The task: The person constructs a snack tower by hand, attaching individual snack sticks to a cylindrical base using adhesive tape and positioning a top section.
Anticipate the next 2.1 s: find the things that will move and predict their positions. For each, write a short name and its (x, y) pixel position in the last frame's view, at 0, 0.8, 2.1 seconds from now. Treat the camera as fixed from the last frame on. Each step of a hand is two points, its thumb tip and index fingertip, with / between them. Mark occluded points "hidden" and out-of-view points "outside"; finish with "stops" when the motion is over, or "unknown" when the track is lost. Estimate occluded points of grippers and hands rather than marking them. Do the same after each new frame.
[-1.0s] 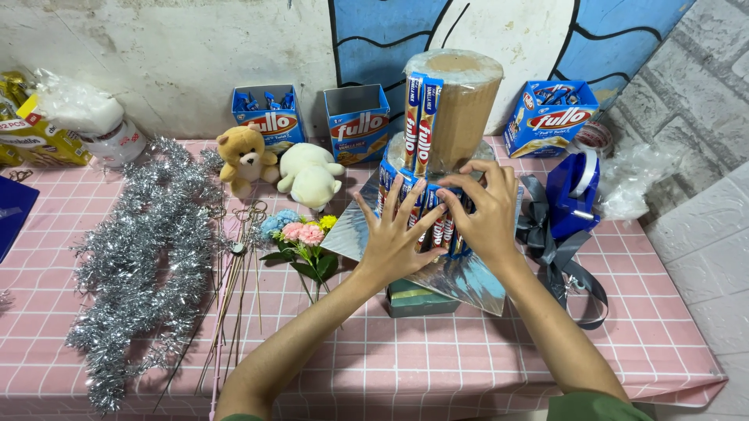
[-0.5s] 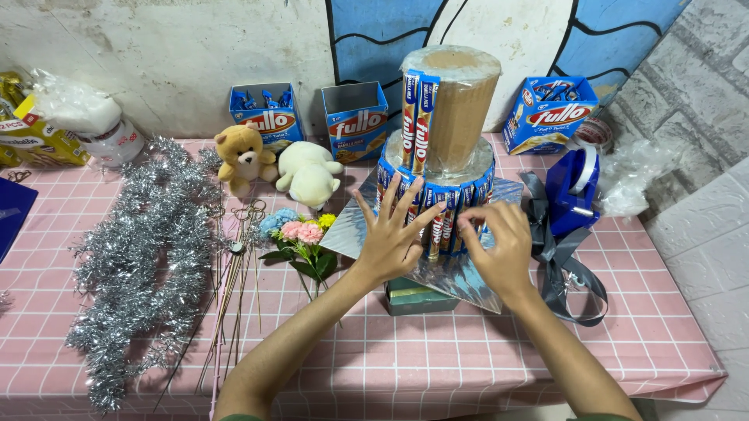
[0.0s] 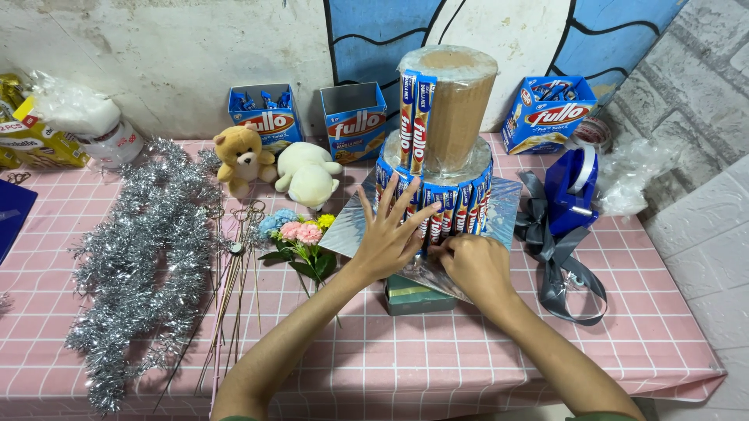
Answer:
left hand: (418, 230)/(442, 206) (439, 243)/(443, 220) (439, 243)/(442, 221)
right hand: (435, 251)/(444, 251) (444, 264)/(443, 250) (583, 196)/(587, 200)

